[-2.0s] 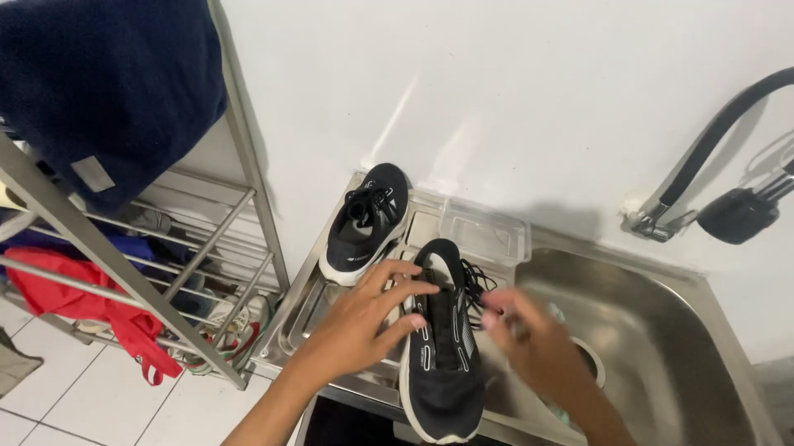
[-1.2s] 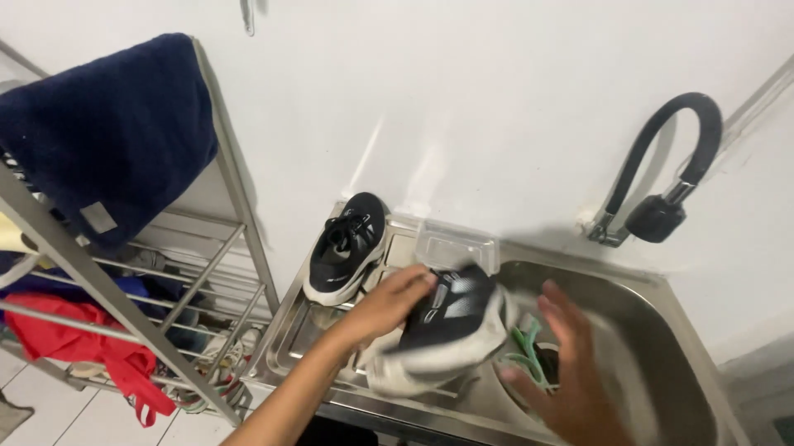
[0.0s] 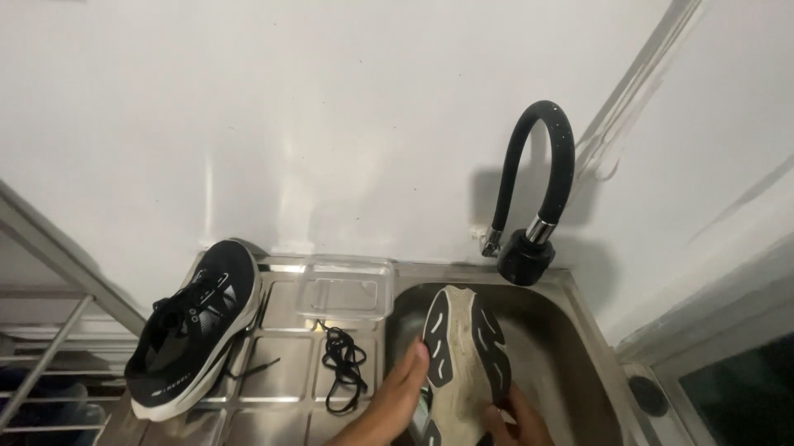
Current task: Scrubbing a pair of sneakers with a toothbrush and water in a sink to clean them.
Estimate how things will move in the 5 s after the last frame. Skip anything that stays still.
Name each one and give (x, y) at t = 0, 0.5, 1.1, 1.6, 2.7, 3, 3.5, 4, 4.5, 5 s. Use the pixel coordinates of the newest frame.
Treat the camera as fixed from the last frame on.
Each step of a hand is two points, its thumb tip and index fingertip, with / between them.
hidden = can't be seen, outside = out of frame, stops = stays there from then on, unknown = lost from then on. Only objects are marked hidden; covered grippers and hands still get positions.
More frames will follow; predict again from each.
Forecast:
black sneaker without laces: (464, 365) (470, 367) (475, 375) (486, 349) (472, 321) (459, 317) (476, 345) (472, 384) (492, 394) (479, 377)
left hand: (420, 345)/(427, 329) (453, 320)/(463, 315) (473, 352)/(471, 326) (471, 317)/(454, 294) (454, 340)/(438, 293) (438, 330)/(423, 293) (461, 367)/(443, 316) (472, 369)/(448, 314) (503, 361)/(485, 313) (470, 307)/(469, 303)
right hand: (487, 401)/(494, 373) (531, 244)/(534, 227) (512, 298)/(499, 279) (483, 314)/(508, 285) (465, 334)/(499, 285) (447, 385)/(493, 297) (481, 310)/(505, 303) (484, 377)/(492, 375) (522, 269)/(514, 281) (522, 261)/(526, 250)

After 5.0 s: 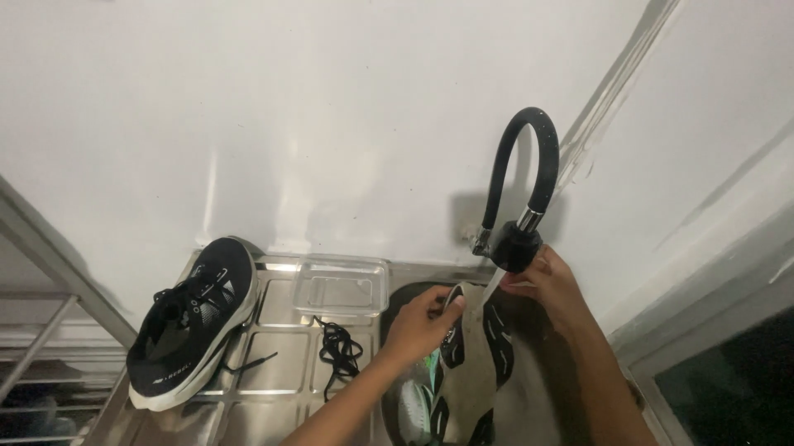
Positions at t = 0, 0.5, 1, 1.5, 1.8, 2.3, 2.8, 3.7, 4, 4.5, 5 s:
black sneaker without laces: (471, 365) (470, 365) (446, 371) (410, 341) (414, 348) (422, 362) (422, 372) (412, 374) (413, 361) (409, 343) (406, 354)
white and green toothbrush: (470, 420) (470, 420) (470, 420) (470, 420) (470, 420) (470, 420) (470, 420) (487, 351) (492, 347) (426, 284) (387, 286)
small pale green cup: (416, 404) (416, 404) hidden hidden hidden (502, 357) (499, 360) (491, 368) stops
left hand: (463, 298)/(461, 297) (460, 310)/(461, 309) (421, 311)/(425, 320) (371, 279)/(373, 292) (378, 287)/(379, 294) (399, 301)/(398, 307) (406, 312)/(411, 290) (384, 314)/(418, 322) (383, 308)/(418, 320) (383, 304)/(422, 317) (386, 307)/(425, 324)
right hand: (511, 258)/(514, 249) (520, 258)/(518, 250) (468, 362)/(457, 350) (429, 404)/(410, 344) (441, 389)/(440, 368) (511, 366)/(523, 347) (468, 364)/(478, 360) (487, 345)/(481, 357) (485, 323)/(481, 345) (451, 292)/(441, 296) (413, 275)/(420, 287)

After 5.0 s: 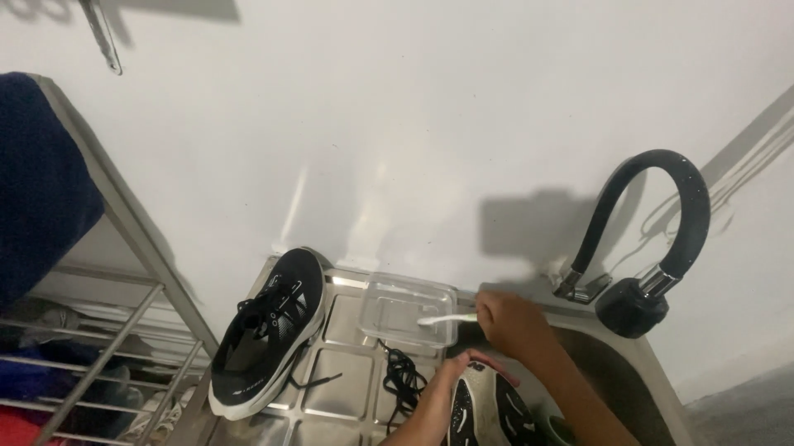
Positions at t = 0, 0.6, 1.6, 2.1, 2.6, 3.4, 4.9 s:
black sneaker without laces: (486, 408) (493, 413) (534, 437) (540, 443) (539, 445) (538, 443) outside
white and green toothbrush: (457, 318) (512, 319) (551, 409) (546, 421) (541, 418) (536, 414) (574, 414)
left hand: (466, 350)/(508, 377) (465, 344)/(497, 358) (508, 369)/(538, 393) (514, 375)/(542, 396) (515, 380)/(542, 403) (503, 388)/(537, 407) outside/(576, 413)
right hand: (484, 309)/(490, 323) (536, 316)/(530, 332) (565, 359)/(578, 385) (557, 367)/(573, 388) (557, 366)/(561, 383) (551, 368)/(559, 391) (599, 370)/(609, 394)

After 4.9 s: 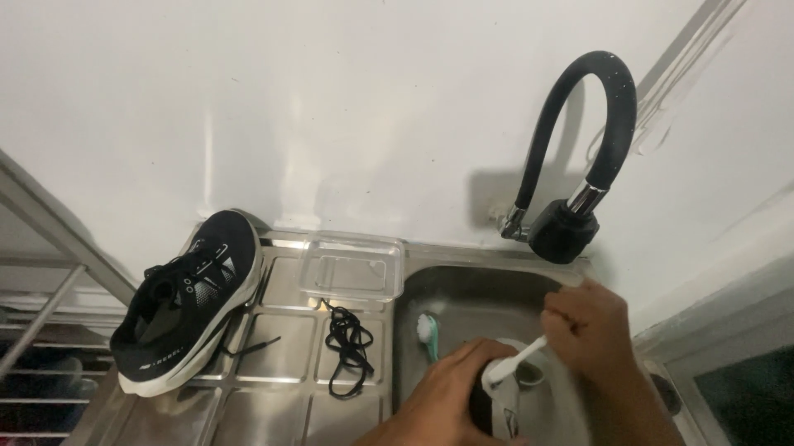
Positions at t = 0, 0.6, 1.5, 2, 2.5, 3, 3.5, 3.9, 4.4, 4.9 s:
black sneaker without laces: (499, 403) (493, 393) (475, 391) (477, 385) (472, 385) (485, 404) (474, 402) (482, 411) stops
white and green toothbrush: (521, 356) (501, 386) (526, 346) (519, 336) (517, 336) (525, 365) (509, 388) (528, 369) (526, 355) (517, 360)
left hand: outside/(523, 355) (523, 436)/(517, 354) (495, 425)/(496, 350) (486, 400)/(503, 346) (481, 364)/(503, 334) (492, 325)/(532, 369) (485, 329)/(484, 344) (496, 340)/(528, 383) (496, 340)/(528, 398) (492, 340)/(527, 382)
right hand: (551, 311)/(560, 334) (538, 324)/(545, 344) (549, 304)/(552, 320) (549, 294)/(546, 307) (545, 293)/(546, 308) (556, 310)/(560, 325) (534, 324)/(543, 341) (561, 304)/(570, 330) (564, 296)/(572, 326) (551, 298)/(558, 327)

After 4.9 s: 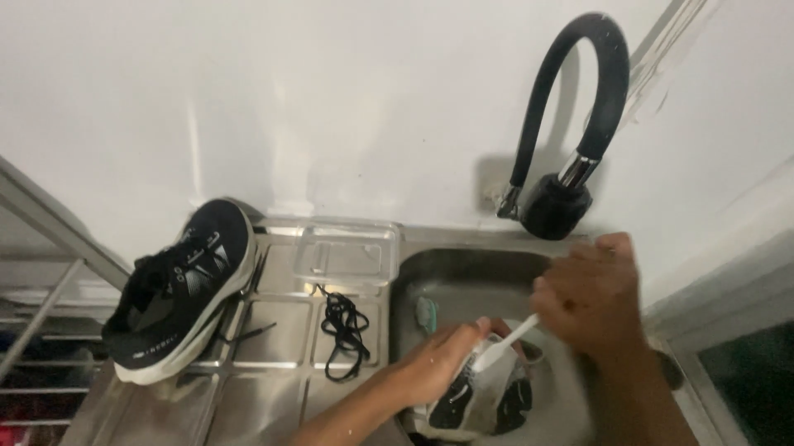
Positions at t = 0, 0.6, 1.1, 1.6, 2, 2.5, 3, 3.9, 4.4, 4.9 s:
black sneaker without laces: (478, 387) (474, 378) (473, 366) (445, 344) (454, 347) (452, 348) (454, 348) (475, 378) (482, 383) (490, 378)
white and green toothbrush: (511, 339) (488, 351) (511, 313) (483, 312) (470, 317) (475, 313) (489, 306) (537, 323) (515, 356) (536, 327)
left hand: (485, 320)/(520, 361) (467, 306)/(504, 338) (501, 405)/(489, 317) (482, 350)/(443, 280) (495, 362)/(461, 288) (493, 365)/(459, 289) (491, 368)/(465, 292) (472, 314)/(466, 299) (495, 326)/(494, 348) (506, 369)/(501, 324)
right hand: (545, 277)/(552, 305) (525, 293)/(539, 319) (536, 274)/(541, 299) (507, 291)/(526, 312) (495, 295)/(514, 317) (501, 290)/(514, 315) (518, 285)/(526, 313) (556, 267)/(568, 285) (538, 293)/(547, 310) (560, 272)/(577, 295)

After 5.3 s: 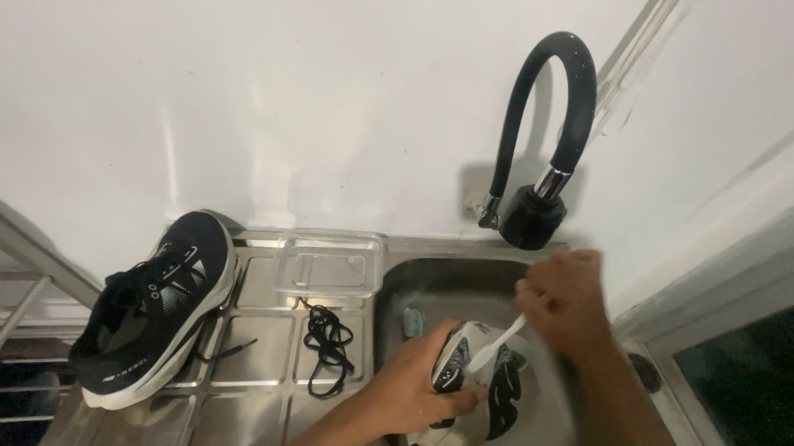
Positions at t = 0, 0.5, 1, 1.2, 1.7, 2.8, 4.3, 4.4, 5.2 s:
black sneaker without laces: (476, 384) (476, 381) (480, 379) (483, 379) (481, 378) (476, 377) (458, 361) (455, 363) (440, 359)
white and green toothbrush: (500, 342) (489, 341) (485, 333) (502, 312) (503, 308) (518, 321) (512, 277) (503, 288) (531, 355)
left hand: (487, 392)/(480, 339) (481, 385)/(478, 337) (488, 385)/(481, 334) (488, 385)/(479, 343) (481, 385)/(476, 341) (486, 374)/(482, 331) (483, 332)/(477, 294) (477, 334)/(472, 298) (455, 325)/(451, 287)
right hand: (528, 284)/(533, 302) (516, 289)/(525, 304) (512, 286)/(523, 308) (531, 273)/(530, 289) (528, 277)/(539, 302) (540, 274)/(542, 295) (496, 287)/(489, 280) (492, 288)/(476, 278) (505, 280)/(469, 313)

